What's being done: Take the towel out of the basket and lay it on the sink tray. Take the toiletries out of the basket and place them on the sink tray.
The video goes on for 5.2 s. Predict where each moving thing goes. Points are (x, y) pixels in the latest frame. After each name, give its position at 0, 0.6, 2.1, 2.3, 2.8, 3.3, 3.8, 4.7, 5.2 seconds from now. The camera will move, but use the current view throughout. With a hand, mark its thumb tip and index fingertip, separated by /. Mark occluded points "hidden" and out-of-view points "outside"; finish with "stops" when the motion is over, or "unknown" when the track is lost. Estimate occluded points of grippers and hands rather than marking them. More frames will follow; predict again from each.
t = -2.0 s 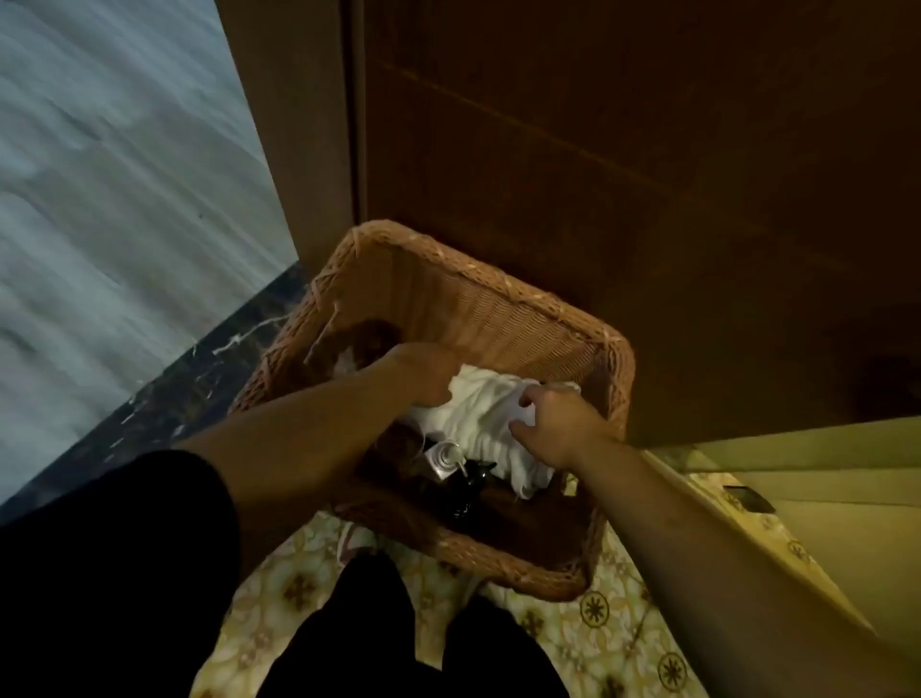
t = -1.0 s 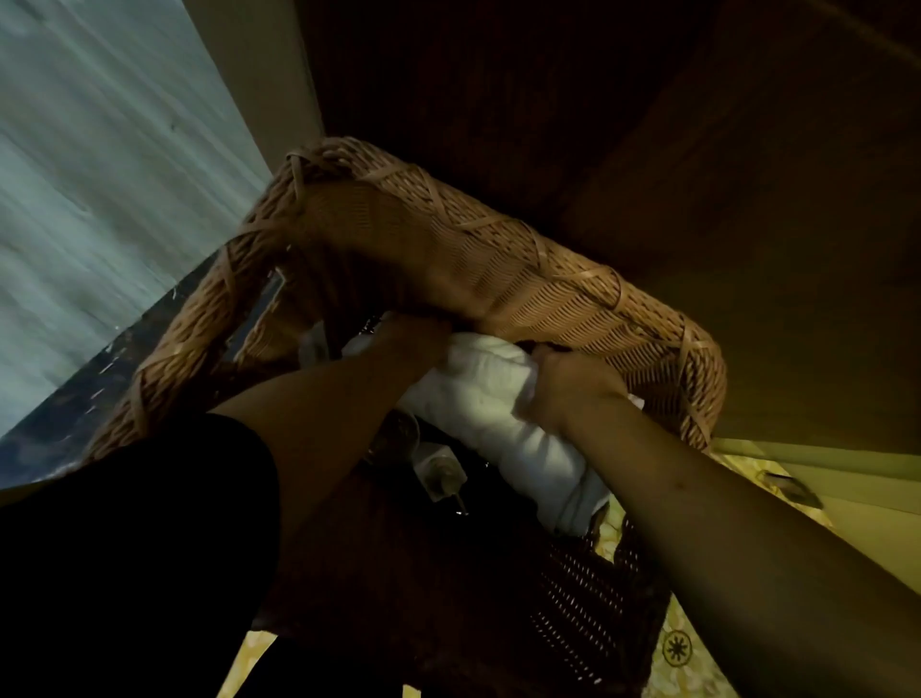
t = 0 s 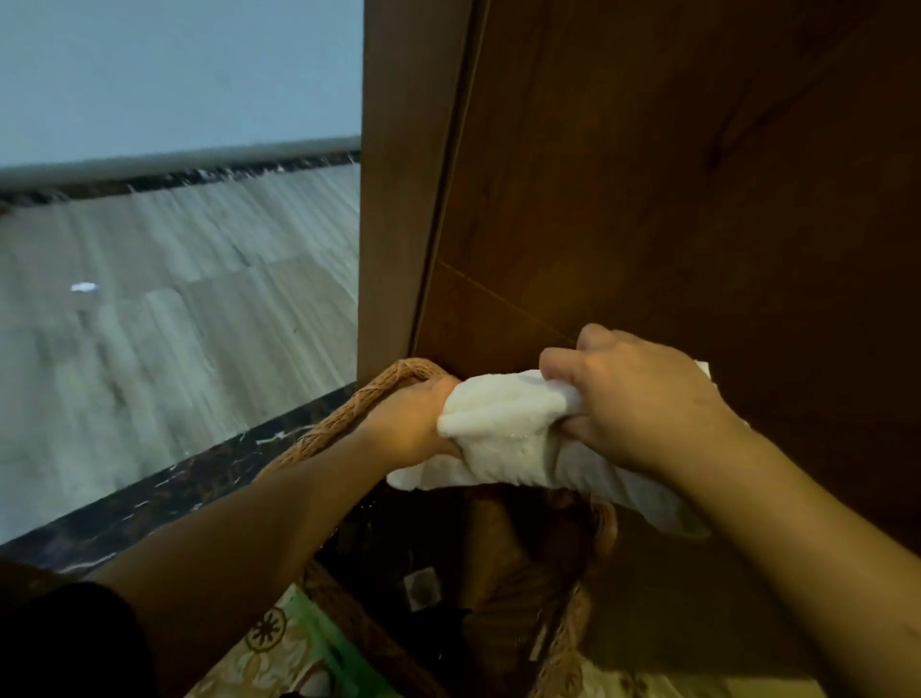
white towel: (525, 432) (322, 446) hidden hidden hidden hidden hidden hidden hidden
left hand: (465, 447)/(459, 392) (167, 639)/(133, 619) unknown
right hand: (552, 408)/(541, 378) (488, 546)/(497, 482) unknown

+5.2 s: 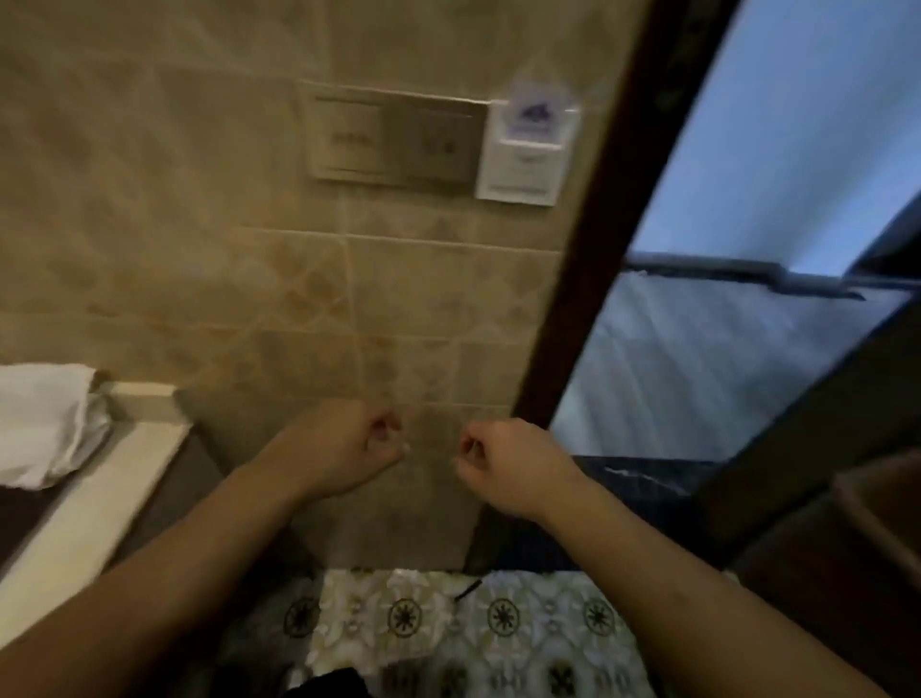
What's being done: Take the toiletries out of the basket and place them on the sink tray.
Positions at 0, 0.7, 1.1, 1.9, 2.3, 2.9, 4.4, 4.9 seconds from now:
dark pump bottle: hidden hidden outside outside outside outside (541, 669) outside
left hand: (408, 446)/(401, 428) outside outside outside outside outside outside outside
right hand: (451, 460)/(465, 458) outside outside outside outside outside (540, 630)/(561, 610) outside

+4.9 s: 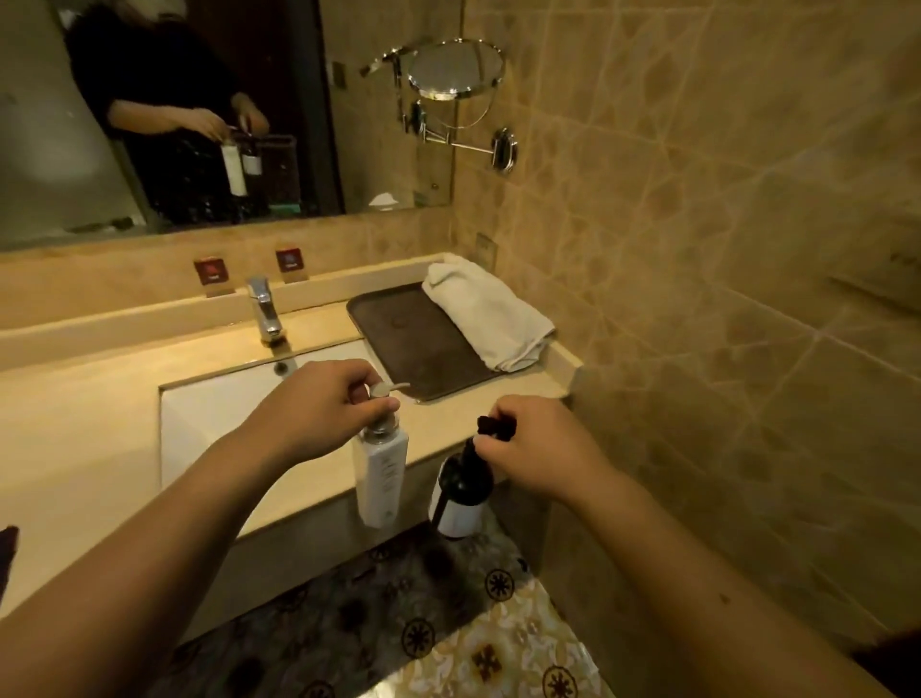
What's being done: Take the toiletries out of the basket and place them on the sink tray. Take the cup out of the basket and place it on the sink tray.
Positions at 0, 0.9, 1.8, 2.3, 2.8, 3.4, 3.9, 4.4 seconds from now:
white pump bottle: (380, 465) (395, 291) (378, 267) stops
dark pump bottle: (462, 491) (453, 301) (398, 292) stops
left hand: (395, 399)/(384, 399) (396, 246)/(386, 245) (380, 230)/(372, 230) (381, 231)/(370, 230) (380, 253)/(368, 249) (519, 335)/(516, 328) outside unknown
right hand: (477, 439)/(496, 441) (449, 268)/(457, 266) (394, 267)/(398, 264) (393, 268)/(396, 266) (414, 283)/(420, 279) (540, 340)/(548, 339) outside unknown

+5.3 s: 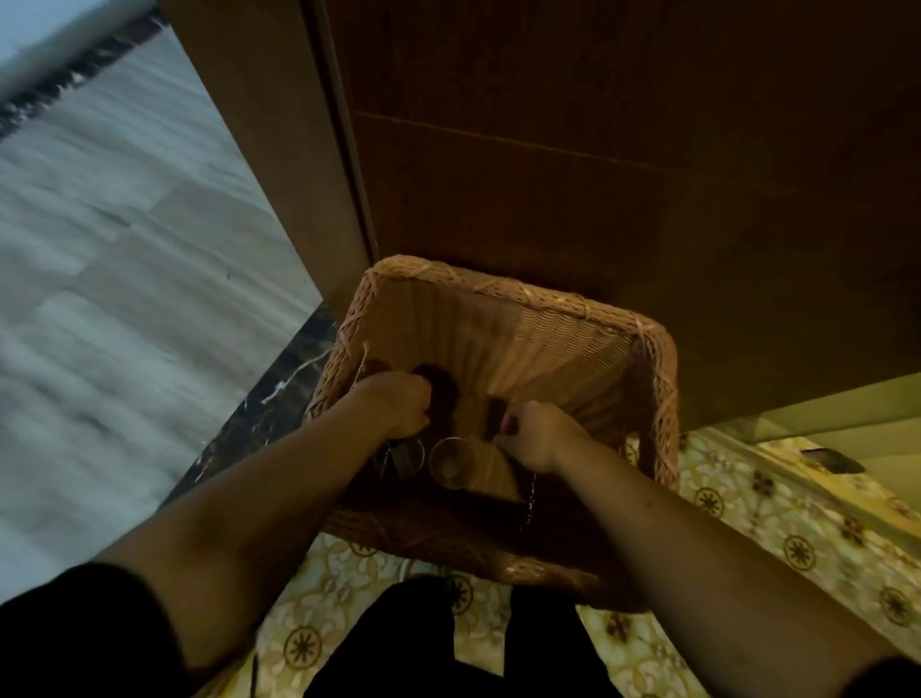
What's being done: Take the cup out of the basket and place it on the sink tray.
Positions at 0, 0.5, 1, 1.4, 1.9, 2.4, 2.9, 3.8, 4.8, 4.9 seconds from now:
clear cup with toothbrush packet: (400, 458) (406, 458) (416, 455) (447, 400) (368, 520) outside hidden hidden hidden hidden
empty clear plastic cup: (455, 462) (453, 461) (465, 465) (508, 399) (479, 464) outside hidden hidden hidden hidden
left hand: (428, 417)/(424, 412) (430, 424)/(416, 405) (426, 423)/(416, 417) (448, 375)/(440, 367) (344, 537)/(320, 505) outside unknown
right hand: (494, 436)/(500, 437) (475, 454)/(479, 445) (488, 458)/(488, 448) (529, 378)/(527, 389) (492, 424)/(499, 442) outside unknown

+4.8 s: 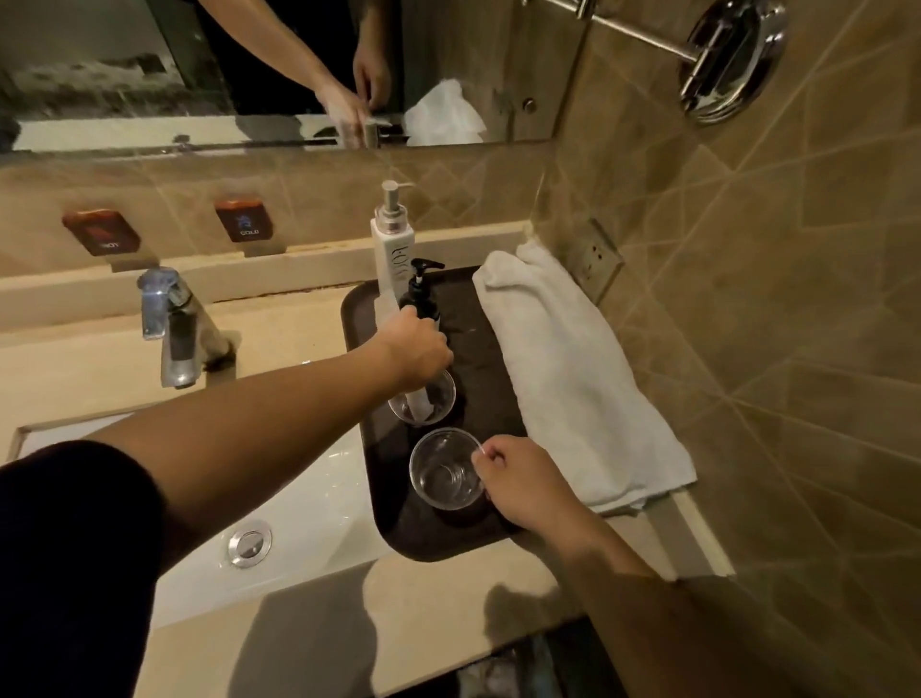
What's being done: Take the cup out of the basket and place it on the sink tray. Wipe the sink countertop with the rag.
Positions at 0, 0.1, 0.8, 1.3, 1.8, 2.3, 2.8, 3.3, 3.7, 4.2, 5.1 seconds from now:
clear cup with toothbrush packet: (422, 396) (425, 394) (422, 388) (423, 388) (430, 372) (430, 375) (430, 375) (430, 375) hidden hidden hidden
empty clear plastic cup: (448, 469) (444, 465) (443, 460) (446, 456) (443, 441) (444, 444) (444, 444) (444, 444) hidden hidden hidden
left hand: (425, 369)/(434, 356) (424, 372)/(436, 353) (399, 368)/(384, 348) (392, 388)/(399, 380) (401, 373)/(411, 365) (374, 388)/(375, 396) (211, 672)/(199, 679) outside outside outside outside
right hand: (477, 450)/(476, 472) (472, 446)/(475, 469) (468, 449)/(468, 449) (471, 447)/(465, 444) (471, 434)/(462, 434) (478, 432)/(485, 422) (433, 560)/(439, 548) outside outside outside outside

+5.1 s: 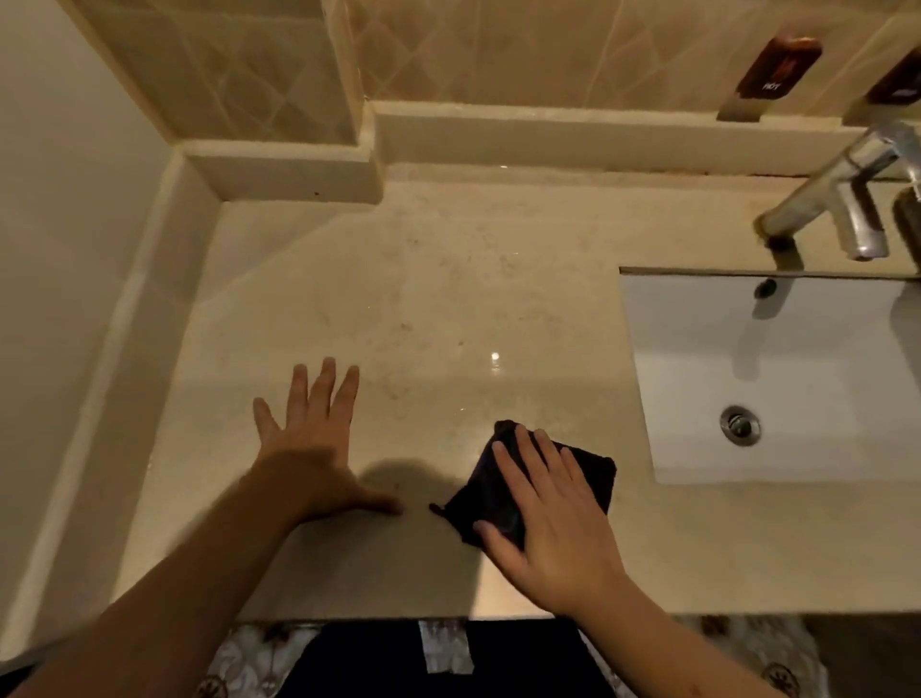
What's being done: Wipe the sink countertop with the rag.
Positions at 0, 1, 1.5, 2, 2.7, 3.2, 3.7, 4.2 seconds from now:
dark rag: (527, 485) (430, 418) (572, 398) (389, 328) (541, 377) (432, 299) (566, 377) (410, 322)
right hand: (480, 521)/(501, 442) (382, 431)/(383, 378) (516, 397)/(535, 356) (327, 348)/(324, 305) (479, 375)/(500, 336) (382, 307)/(384, 268) (508, 372)/(529, 332) (356, 335)/(353, 293)

